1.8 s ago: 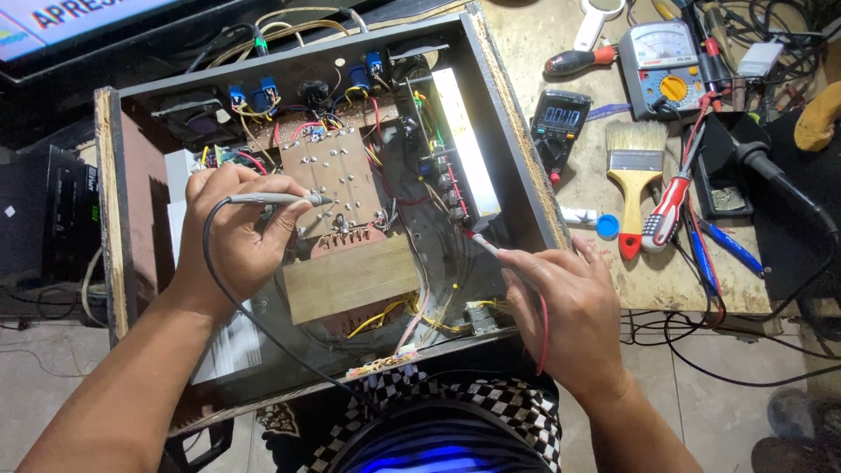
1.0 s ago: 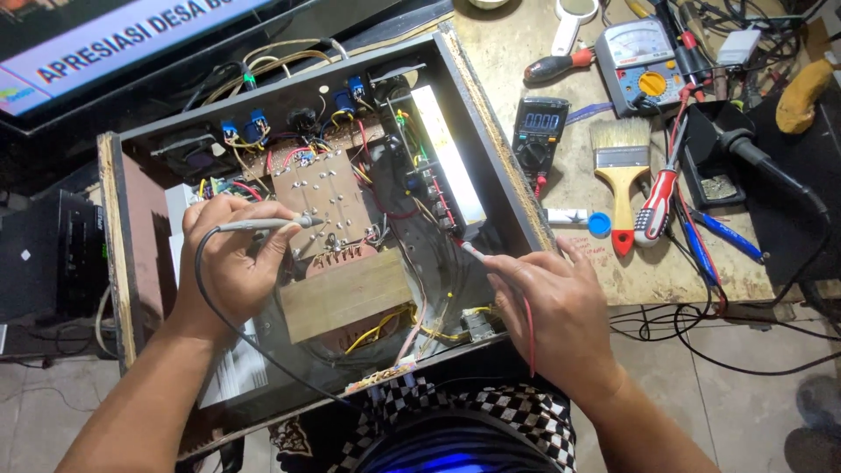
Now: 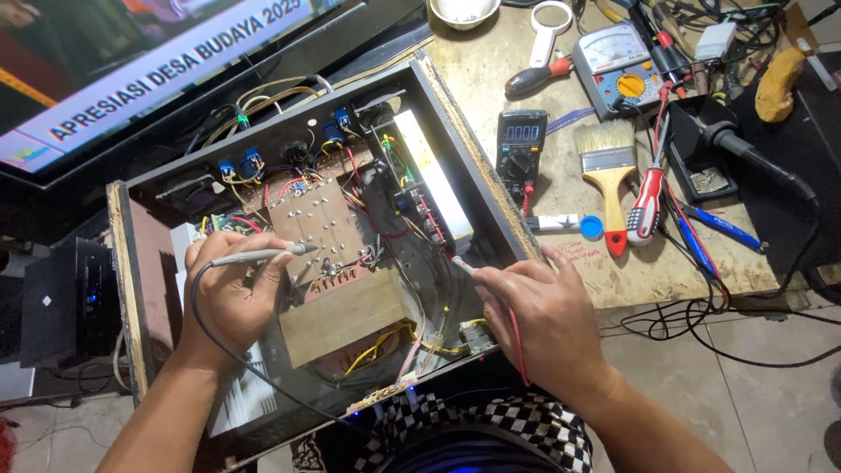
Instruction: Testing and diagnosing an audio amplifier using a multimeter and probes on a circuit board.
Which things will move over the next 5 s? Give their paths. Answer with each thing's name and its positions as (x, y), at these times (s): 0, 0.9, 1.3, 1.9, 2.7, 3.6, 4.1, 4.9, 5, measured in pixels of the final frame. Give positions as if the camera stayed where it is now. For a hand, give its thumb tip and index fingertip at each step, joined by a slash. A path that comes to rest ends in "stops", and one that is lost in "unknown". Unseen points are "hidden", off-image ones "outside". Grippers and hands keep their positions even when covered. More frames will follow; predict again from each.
red-tipped multimeter probe: (474, 273) (474, 273) (472, 272) (464, 266) (355, 449) (446, 282) (311, 401) outside outside
black-tipped multimeter probe: (263, 254) (263, 254) (263, 254) (263, 250) (269, 232) (257, 262) outside outside outside
left hand: (289, 260)/(286, 247) (288, 261)/(286, 249) (289, 260)/(286, 250) (290, 254)/(282, 250) (292, 240)/(281, 241) (292, 268)/(274, 266) (352, 448)/(349, 431) outside outside
right hand: (481, 294)/(477, 273) (483, 296)/(476, 274) (482, 295)/(477, 274) (490, 297)/(474, 268) outside (498, 344)/(497, 332) (390, 455)/(368, 437) outside (378, 438)/(356, 447)

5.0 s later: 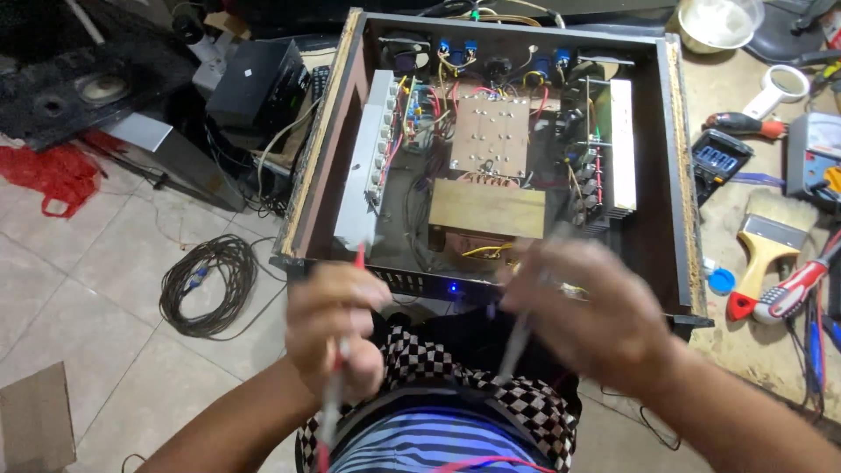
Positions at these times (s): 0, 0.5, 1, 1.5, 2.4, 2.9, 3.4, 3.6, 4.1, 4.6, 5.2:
red-tipped multimeter probe: (342, 349) (352, 242) (373, 243) (379, 239) (396, 223) (410, 203) (437, 107) (422, 82) (384, 80) (410, 65) (435, 21)
black-tipped multimeter probe: (520, 331) (545, 144) (530, 151) (528, 153) (529, 164) (539, 159) (545, 154) stops
left hand: (377, 363)/(371, 328) (376, 228)/(363, 210) (389, 234)/(390, 222) (384, 240)/(389, 212) (403, 239)/(402, 202) (399, 203)/(415, 179) (438, 136)/(423, 126) (434, 107)/(426, 102) (404, 93)/(392, 85) (427, 74)/(421, 73) (443, 23)/(443, 34)
right hand: (511, 294)/(501, 283) (532, 151)/(528, 134) (518, 157)/(517, 146) (523, 165)/(519, 150) (524, 174)/(518, 157) (535, 171)/(529, 152) (536, 161)/(533, 144) stops

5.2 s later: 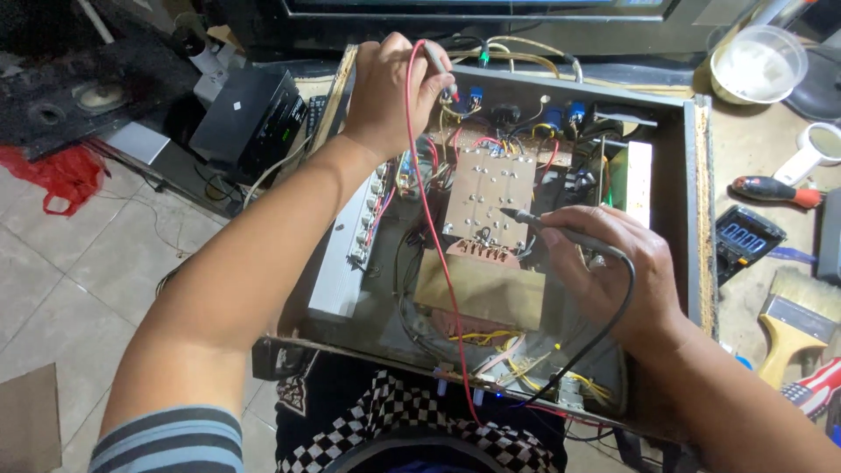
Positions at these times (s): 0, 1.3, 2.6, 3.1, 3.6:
black-tipped multimeter probe: (559, 231) (546, 239) (535, 242) (534, 241) (532, 249)
left hand: (450, 73)/(449, 83) (456, 85)/(454, 92) (464, 99)/(447, 96) (466, 97)/(444, 95) (458, 98)/(438, 98)
right hand: (551, 242)/(546, 222) (537, 249)/(533, 232) (531, 246)/(527, 236) (529, 245)/(525, 235) (523, 256)/(518, 240)

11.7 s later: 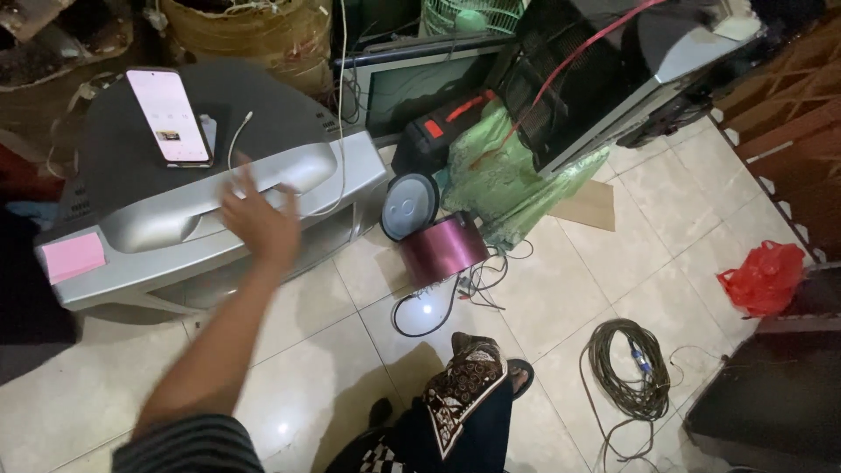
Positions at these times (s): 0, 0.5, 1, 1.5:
left hand: (293, 192)/(247, 170) (490, 433)/(488, 376) (442, 377)/(467, 337) (448, 335)/(479, 308)

